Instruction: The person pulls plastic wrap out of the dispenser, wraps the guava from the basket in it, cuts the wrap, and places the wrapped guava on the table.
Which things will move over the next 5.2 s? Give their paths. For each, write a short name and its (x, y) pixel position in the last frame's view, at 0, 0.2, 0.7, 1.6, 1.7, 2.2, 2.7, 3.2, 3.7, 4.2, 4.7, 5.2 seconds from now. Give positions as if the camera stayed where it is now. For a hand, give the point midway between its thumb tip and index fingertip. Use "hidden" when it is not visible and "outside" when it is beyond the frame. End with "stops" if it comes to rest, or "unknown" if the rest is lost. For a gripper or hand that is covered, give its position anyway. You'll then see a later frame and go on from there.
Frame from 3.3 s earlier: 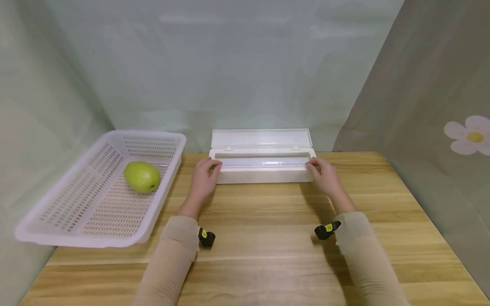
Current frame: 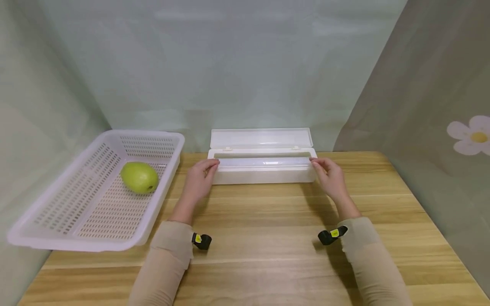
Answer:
left hand: (209, 164) (210, 163) (210, 162) (209, 164) (209, 165) (209, 168) (208, 172) (208, 176) (208, 178) (207, 180) stops
right hand: (305, 163) (305, 162) (306, 161) (307, 162) (307, 163) (307, 165) (307, 170) (307, 173) (308, 175) (308, 178) stops

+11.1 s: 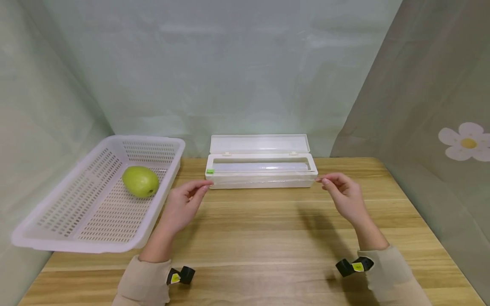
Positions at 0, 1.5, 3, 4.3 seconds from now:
clear plastic wrap: (263, 174) (263, 174) (263, 175) (263, 185)
left hand: (201, 185) (200, 185) (199, 188) (201, 198)
right hand: (314, 181) (318, 179) (319, 179) (311, 190)

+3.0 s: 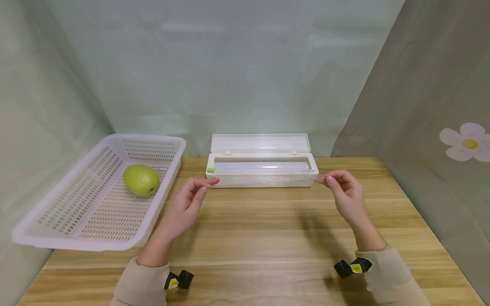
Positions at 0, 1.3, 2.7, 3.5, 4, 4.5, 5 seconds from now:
clear plastic wrap: (264, 174) (264, 184) (263, 192) (264, 195) (264, 197) stops
left hand: (200, 187) (201, 197) (204, 212) (205, 220) (206, 223) (207, 226) (209, 228)
right hand: (319, 178) (312, 190) (308, 201) (305, 207) (304, 210) (303, 213) (303, 216)

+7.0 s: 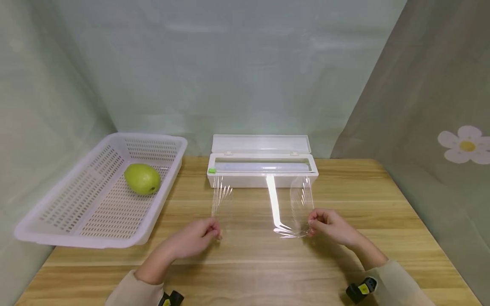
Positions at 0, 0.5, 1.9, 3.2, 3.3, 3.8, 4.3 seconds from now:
left hand: (210, 235) (209, 236) (207, 240) (206, 246) stops
right hand: (301, 225) (300, 227) (302, 236) (300, 241) (300, 241) (299, 244) (299, 247)

